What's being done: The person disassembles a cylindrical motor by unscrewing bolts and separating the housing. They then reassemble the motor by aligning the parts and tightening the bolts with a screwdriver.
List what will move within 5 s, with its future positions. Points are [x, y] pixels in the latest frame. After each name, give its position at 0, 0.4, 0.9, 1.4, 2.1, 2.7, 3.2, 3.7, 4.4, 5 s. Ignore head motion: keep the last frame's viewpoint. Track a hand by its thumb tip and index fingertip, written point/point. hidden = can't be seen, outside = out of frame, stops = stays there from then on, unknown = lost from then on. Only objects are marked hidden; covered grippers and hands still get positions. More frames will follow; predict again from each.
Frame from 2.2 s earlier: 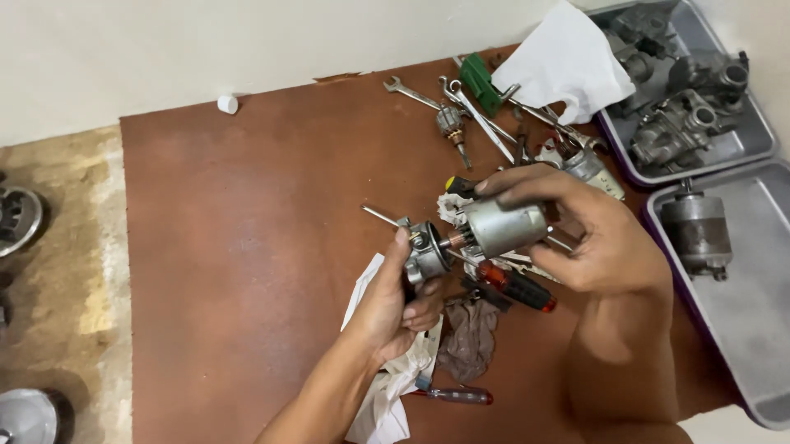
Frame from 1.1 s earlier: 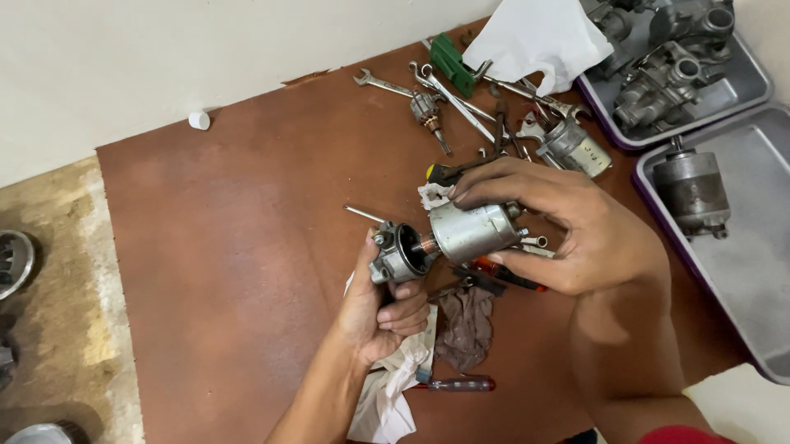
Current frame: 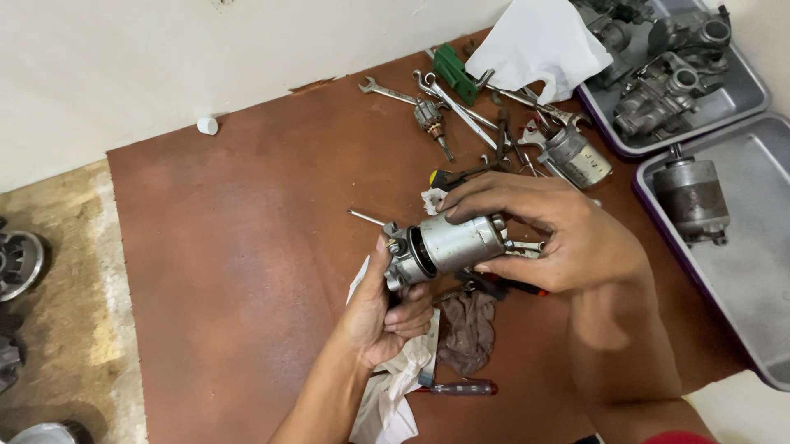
silver cylindrical motor housing: [459, 242] [454, 243] [456, 241] [456, 241] [448, 241] [445, 232] [427, 221] [422, 225] [417, 223] [412, 221]
grey motor end cap with mounting lugs: [405, 257] [400, 258] [403, 257] [402, 256] [396, 255] [396, 254] [382, 255] [378, 257] [373, 255] [371, 251]
left hand: [376, 237]/[408, 296] [373, 235]/[399, 298] [373, 235]/[406, 296] [372, 238]/[407, 295] [368, 237]/[402, 292] [370, 234]/[397, 289] [362, 233]/[393, 286] [359, 238]/[392, 288] [356, 237]/[387, 283] [349, 233]/[381, 280]
right hand: [485, 272]/[457, 220] [484, 271]/[454, 224] [487, 268]/[455, 222] [478, 276]/[454, 218] [474, 277]/[447, 216] [486, 258]/[442, 183] [459, 257]/[483, 214] [450, 263]/[472, 219] [444, 257]/[464, 215] [433, 248]/[443, 196]

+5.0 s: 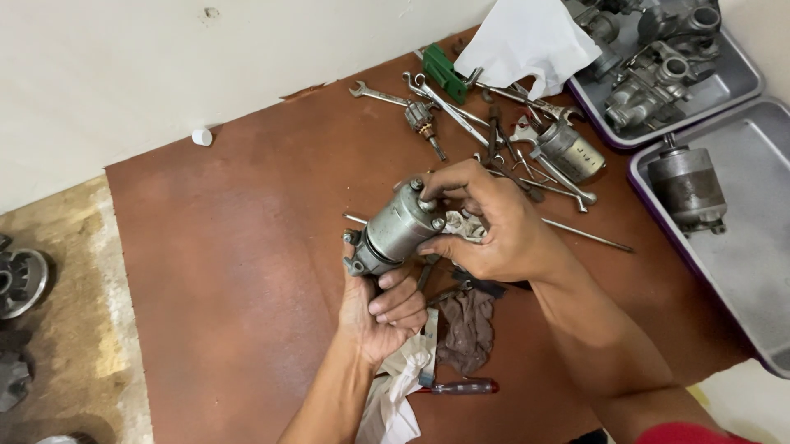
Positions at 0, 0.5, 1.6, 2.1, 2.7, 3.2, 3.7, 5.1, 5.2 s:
silver cylindrical motor housing: [402, 223] [406, 226] [411, 235] [406, 238] [387, 235] [391, 266] [392, 273] [378, 256] [378, 255]
grey motor end cap with mounting lugs: [365, 255] [367, 255] [376, 253] [372, 253] [347, 247] [351, 267] [358, 272] [344, 259] [343, 257]
left hand: [343, 238]/[376, 284] [342, 238]/[378, 285] [343, 237]/[385, 288] [341, 237]/[388, 285] [312, 231]/[399, 247] [306, 246]/[385, 240] [336, 251]/[384, 241] [323, 244]/[369, 227] [325, 246]/[361, 230]
right hand: [422, 250]/[428, 198] [426, 251]/[419, 188] [429, 262]/[419, 214] [430, 262]/[414, 214] [403, 269]/[400, 215] [396, 288]/[416, 226] [416, 282]/[415, 247] [406, 268]/[414, 264] [405, 273]/[413, 263]

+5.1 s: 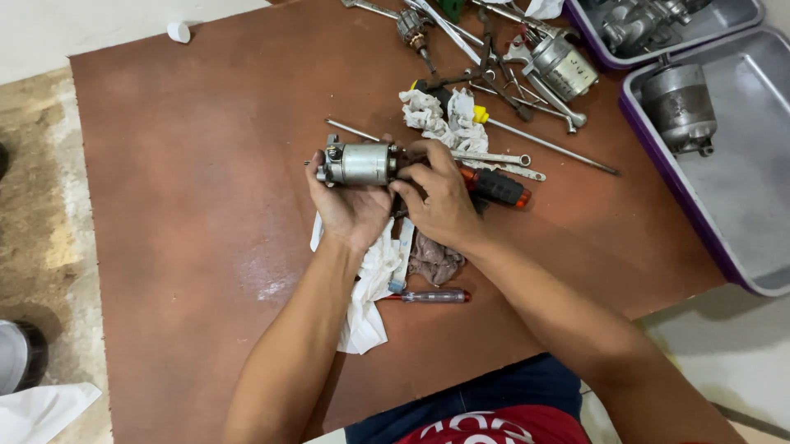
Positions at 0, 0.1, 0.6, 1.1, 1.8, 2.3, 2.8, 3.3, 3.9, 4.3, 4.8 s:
right hand: [393, 179]/[400, 177] [391, 186]/[400, 177] [391, 187]/[398, 180] [406, 162]/[407, 148] [409, 161]/[403, 159] [410, 165]/[408, 163] [407, 170]/[411, 161] [410, 167]/[414, 174] [408, 177]/[404, 173] [393, 180]/[407, 191] [395, 185]/[413, 199]

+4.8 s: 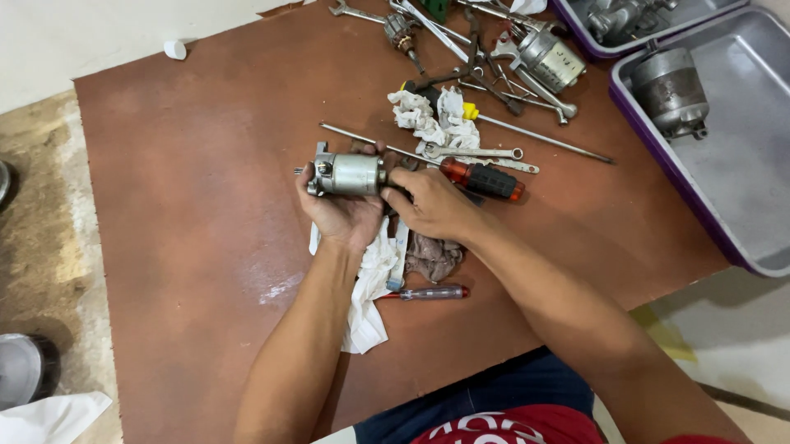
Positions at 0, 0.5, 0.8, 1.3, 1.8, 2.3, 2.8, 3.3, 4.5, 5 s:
silver cylindrical motor housing: [354, 175] [353, 176] [352, 177] [352, 178] [363, 179] [363, 179] [363, 180] [363, 180] [395, 198] [401, 179]
grey motor end cap with mounting lugs: [322, 173] [320, 174] [319, 174] [320, 176] [330, 174] [330, 174] [331, 174] [331, 174] [374, 171] [382, 153]
left hand: [303, 160]/[353, 144] [299, 159]/[347, 145] [298, 161]/[347, 144] [304, 167]/[346, 153] [312, 165]/[353, 152] [310, 163]/[355, 149] [310, 163]/[354, 150] [313, 163]/[353, 149] [324, 156]/[397, 152] [439, 215]/[390, 150]
right hand: [387, 189]/[406, 202] [385, 189]/[396, 198] [385, 187]/[396, 200] [387, 183]/[386, 166] [391, 171]/[392, 162] [391, 174]/[392, 176] [394, 171]/[392, 170] [394, 180]/[399, 171] [402, 168]/[374, 148] [414, 157]/[390, 132]

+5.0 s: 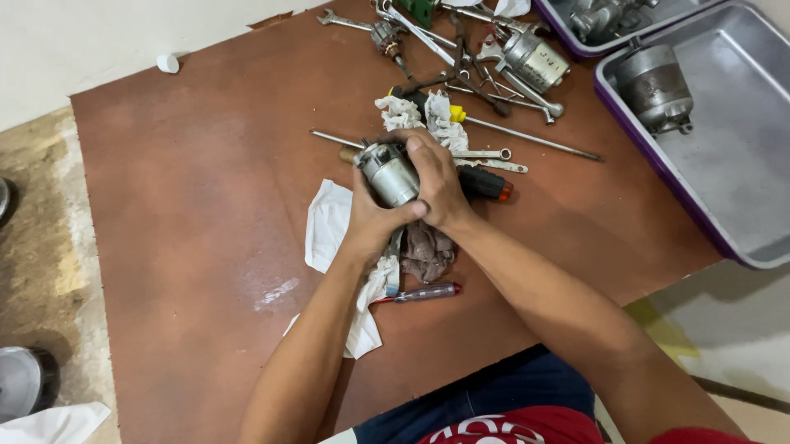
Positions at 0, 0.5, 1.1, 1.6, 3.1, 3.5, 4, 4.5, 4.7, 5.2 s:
silver cylindrical motor housing: [395, 181] [396, 178] [345, 176] [303, 152] [341, 162] [344, 164] [336, 162] [337, 159] [334, 157] [336, 163]
grey motor end cap with mounting lugs: [375, 157] [376, 158] [340, 153] [298, 128] [330, 134] [331, 134] [323, 136] [314, 141] [308, 143] [305, 152]
small dark socket wrench: hidden hidden hidden hidden [370, 155] [367, 156] [363, 158] [377, 166] [383, 172] [390, 162]
left hand: [433, 215]/[384, 154] [433, 215]/[393, 158] [315, 159]/[353, 155] [264, 144]/[324, 134] [330, 149]/[344, 140] [338, 152]/[347, 138] [321, 146]/[342, 142] [334, 138]/[323, 139] [348, 139]/[317, 138] [356, 148]/[304, 148]
right hand: [406, 159]/[383, 136] [416, 135]/[383, 137] [411, 172]/[407, 164] [396, 220]/[397, 209] [375, 154]/[365, 155] [378, 153]/[379, 158] [374, 164]/[362, 157] [357, 170]/[359, 161] [360, 163]/[359, 156] [370, 165]/[372, 157]

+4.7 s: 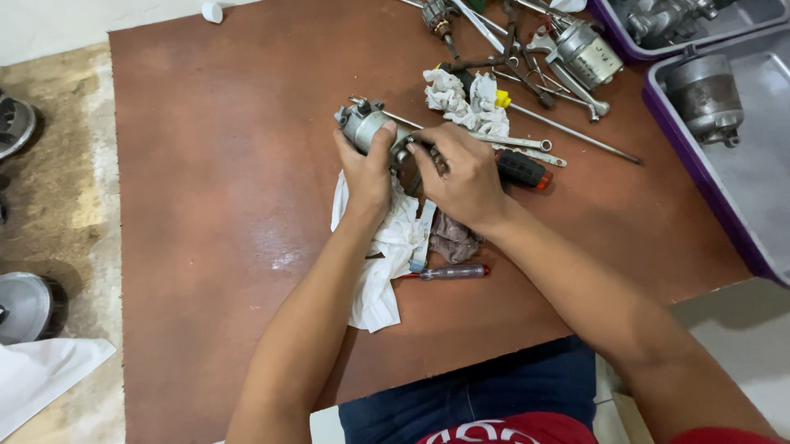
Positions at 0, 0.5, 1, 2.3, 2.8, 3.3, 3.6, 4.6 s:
grey motor end cap with mounting lugs: [354, 118] [350, 128] [350, 129] [353, 129] [344, 131] stops
small dark socket wrench: [432, 154] [438, 146] [439, 149] [439, 156] [424, 164] [417, 181] [418, 175] [416, 190]
left hand: [397, 119]/[362, 116] [402, 129]/[349, 124] [404, 132]/[349, 124] [404, 134]/[352, 126] [395, 120]/[337, 128] [388, 120]/[325, 129] [385, 122]/[325, 130] [372, 131]/[335, 121]
right hand: [410, 142]/[411, 135] [418, 147]/[421, 139] [421, 147]/[423, 142] [422, 151]/[420, 147] [415, 170]/[418, 162] [401, 174]/[406, 176] [405, 170]/[409, 190] [413, 201]/[428, 169]

